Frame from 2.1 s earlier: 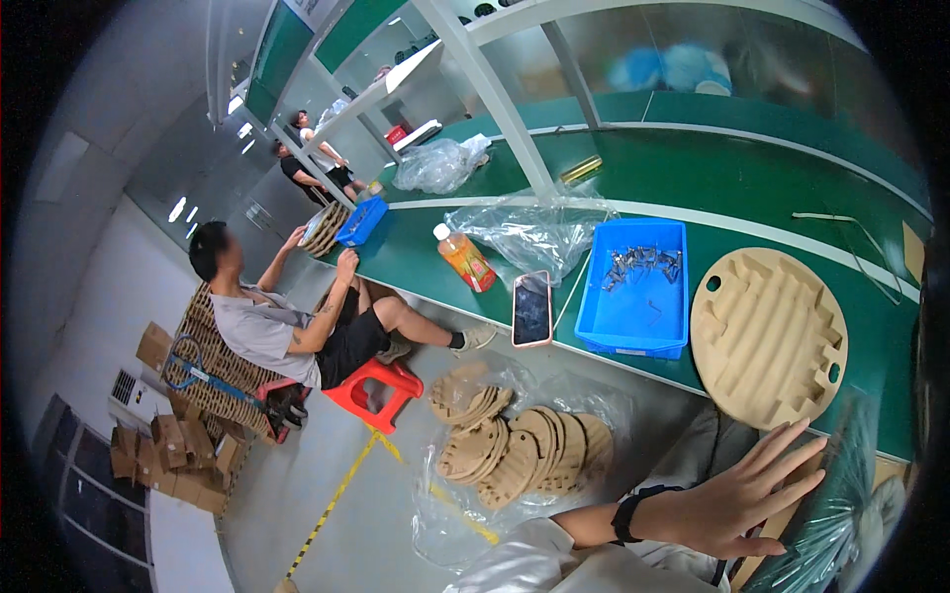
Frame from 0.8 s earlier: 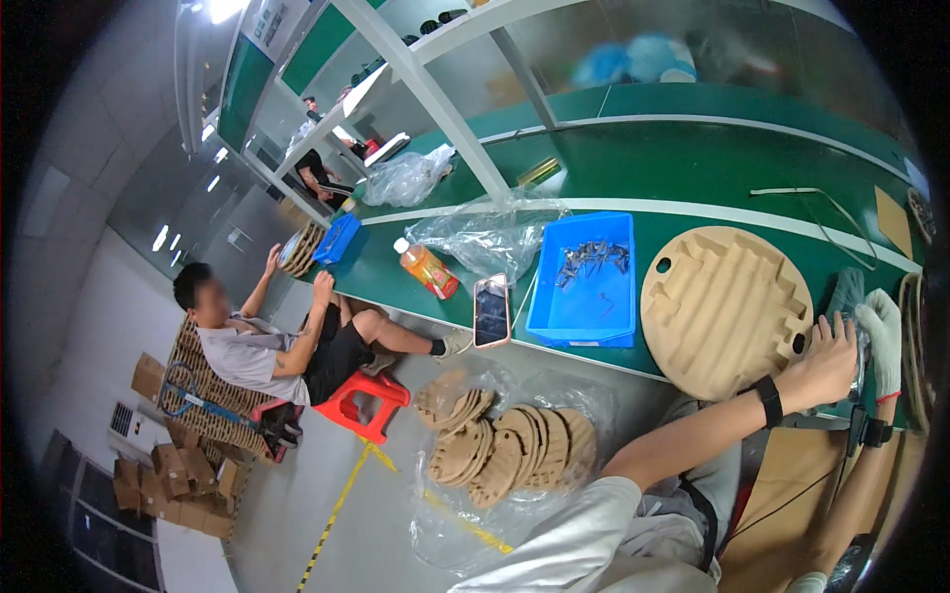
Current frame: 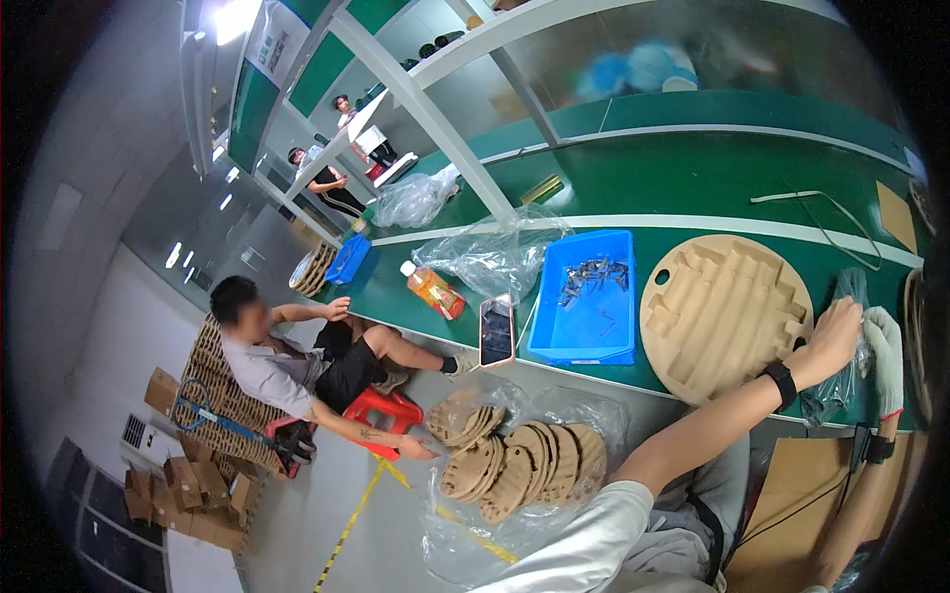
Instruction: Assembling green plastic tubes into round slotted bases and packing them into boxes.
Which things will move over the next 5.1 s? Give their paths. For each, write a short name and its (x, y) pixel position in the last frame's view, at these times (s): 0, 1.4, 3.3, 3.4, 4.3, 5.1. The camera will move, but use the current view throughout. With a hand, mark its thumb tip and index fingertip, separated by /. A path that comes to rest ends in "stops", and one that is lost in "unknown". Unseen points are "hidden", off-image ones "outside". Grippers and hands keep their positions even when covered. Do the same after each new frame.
left hand: (852, 326)/(853, 322) (850, 337)/(854, 327) (180, 539)/(145, 568) (192, 512)/(146, 532) (316, 537)/(253, 508) (832, 367)/(836, 350)

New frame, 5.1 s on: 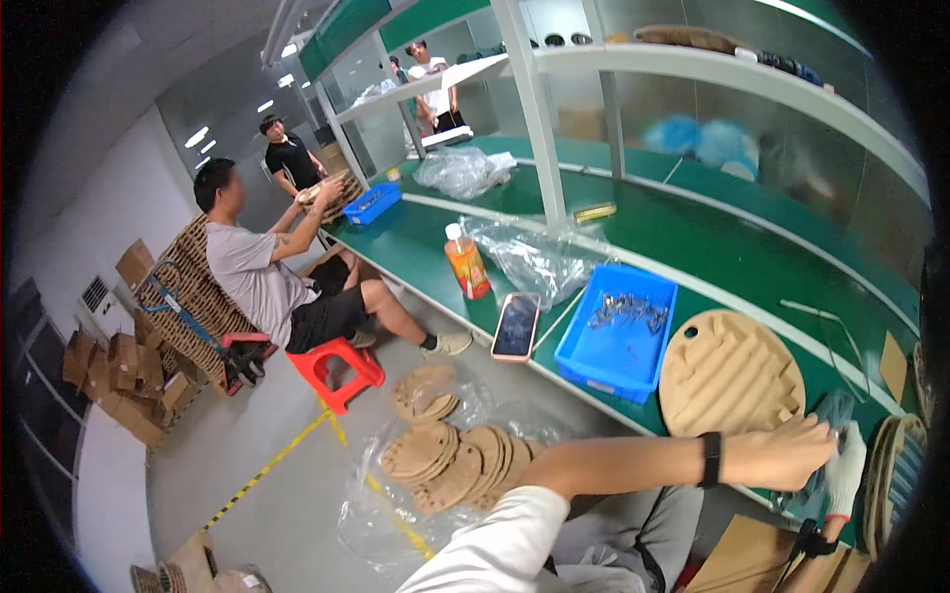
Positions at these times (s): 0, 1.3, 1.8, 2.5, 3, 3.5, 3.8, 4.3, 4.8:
clear plastic bag of green tubes: (816, 452) (809, 464) stops
left hand: (808, 463)/(816, 450) (826, 453)/(823, 441) (826, 453)/(822, 439) (824, 452)/(815, 440) (818, 450)/(817, 443) (816, 443)/(816, 437) (810, 444)/(812, 435) (811, 441)/(813, 430) (826, 424)/(820, 430)
right hand: (835, 443)/(839, 441) (832, 459)/(840, 452) (831, 461)/(837, 448) (831, 457)/(836, 446) (826, 453)/(835, 453) (821, 454)/(827, 449) (822, 456)/(832, 446) (832, 452)/(826, 446) (855, 420)/(853, 407)

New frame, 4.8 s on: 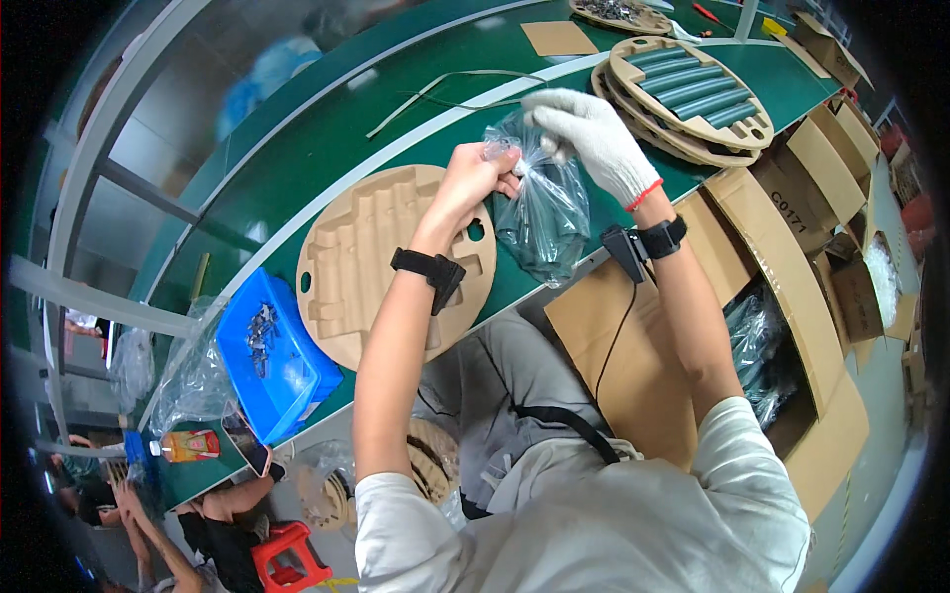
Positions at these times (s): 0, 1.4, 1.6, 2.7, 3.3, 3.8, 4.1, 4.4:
clear plastic bag of green tubes: (537, 200) (544, 185) stops
left hand: (519, 151)/(522, 161) (534, 390)/(532, 394) (550, 397)/(544, 397) (528, 394)/(526, 391) stops
right hand: (541, 117)/(526, 109) (527, 140)/(535, 131) (520, 141)/(531, 133) (525, 143)/(524, 130) (525, 144)/(528, 135) (524, 144)/(524, 133) (534, 130)/(530, 124) (534, 124)/(528, 123)

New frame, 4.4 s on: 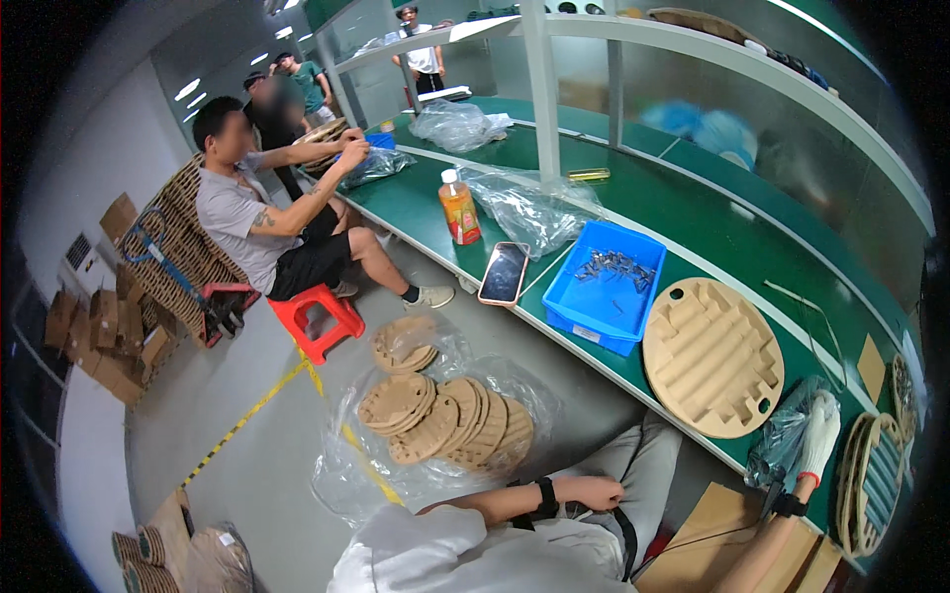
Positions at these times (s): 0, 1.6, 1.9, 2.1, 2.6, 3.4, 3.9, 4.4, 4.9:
clear plastic bag of green tubes: (785, 436) (782, 432) (783, 434) (787, 429) (810, 438) (657, 413) (646, 408) (661, 438) (659, 449)
right hand: (823, 400)/(819, 395) (808, 401)/(807, 401) (810, 404)/(808, 405) (819, 390)/(812, 385) (863, 406)/(857, 388) (693, 350)/(674, 351) (688, 393)/(679, 384) (700, 439)/(693, 421) (702, 463)/(703, 425)

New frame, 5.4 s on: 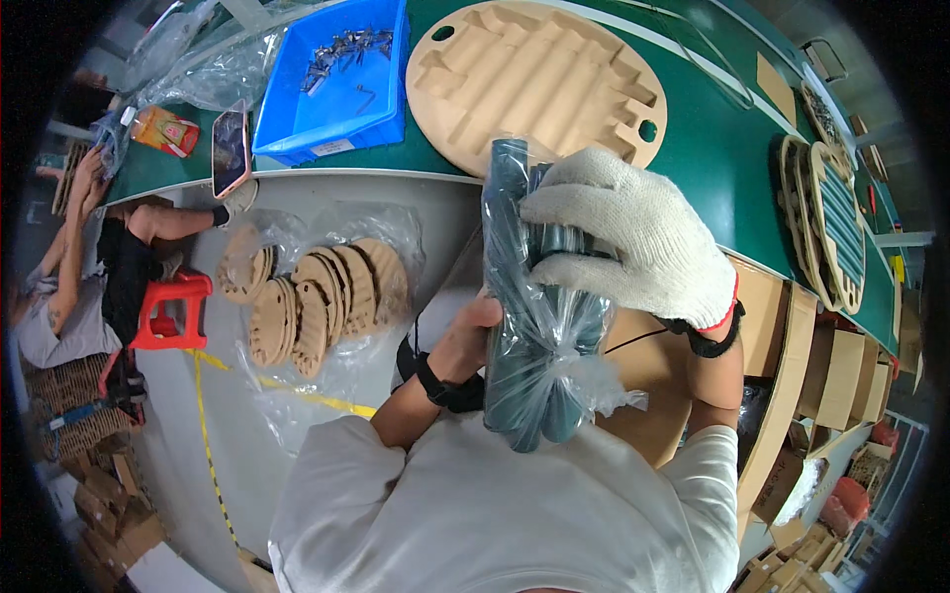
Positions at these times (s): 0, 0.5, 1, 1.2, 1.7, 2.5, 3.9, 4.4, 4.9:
clear plastic bag of green tubes: (542, 304) (517, 327) (519, 327) (521, 328) (529, 326) (520, 311) (507, 310) (497, 314) (511, 323)
left hand: (495, 303)/(557, 264) (444, 315)/(533, 291) (457, 332)/(528, 308) (463, 330)/(535, 314) (484, 323)/(543, 318) (520, 316)/(537, 292) (521, 349)/(505, 281) (486, 346)/(500, 286) (501, 369)/(512, 299)
right hand: (563, 268)/(545, 212) (564, 321)/(530, 279) (587, 329)/(558, 320) (584, 335)/(557, 326) (582, 347)/(563, 328) (544, 308)/(553, 299) (504, 358)/(529, 308) (534, 365)/(537, 326) (576, 324)/(572, 307)

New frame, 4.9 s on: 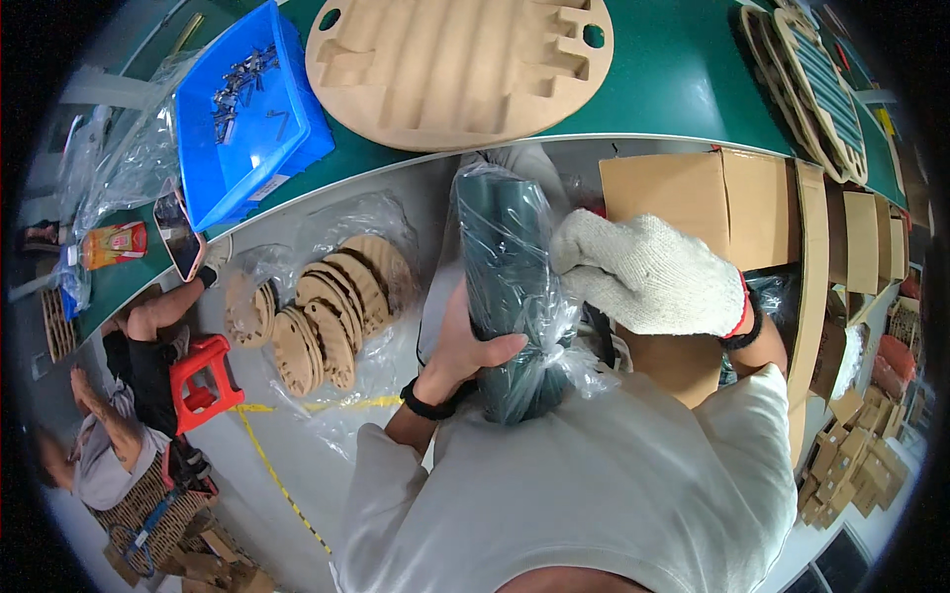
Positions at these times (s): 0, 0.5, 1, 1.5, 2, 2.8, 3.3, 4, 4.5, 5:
clear plastic bag of green tubes: (515, 294) (535, 299) (552, 293) (554, 304) (552, 314) (529, 312) (537, 309) (550, 293) (694, 169) (663, 47)
green plastic tube: hidden hidden hidden hidden (587, 292) (572, 283) (642, 193) (800, 313) (750, 319) (740, 205)
left hand: (521, 342)/(510, 261) (548, 357)/(526, 250) (555, 374)/(543, 264) (553, 374)/(550, 271) (539, 386)/(545, 286) (522, 365)/(514, 274) (513, 347)/(515, 271) (541, 315)/(548, 262) (718, 148)/(717, 135) (656, 7)/outside
right hand: (582, 279)/(573, 260) (583, 310)/(594, 280) (600, 250)/(591, 228) (582, 204)/(568, 188) (559, 212)/(551, 202) (593, 257)/(569, 205) (670, 19)/(660, 40) (844, 204)/(822, 200) (745, 243)/(725, 202) (711, 57)/(692, 59)

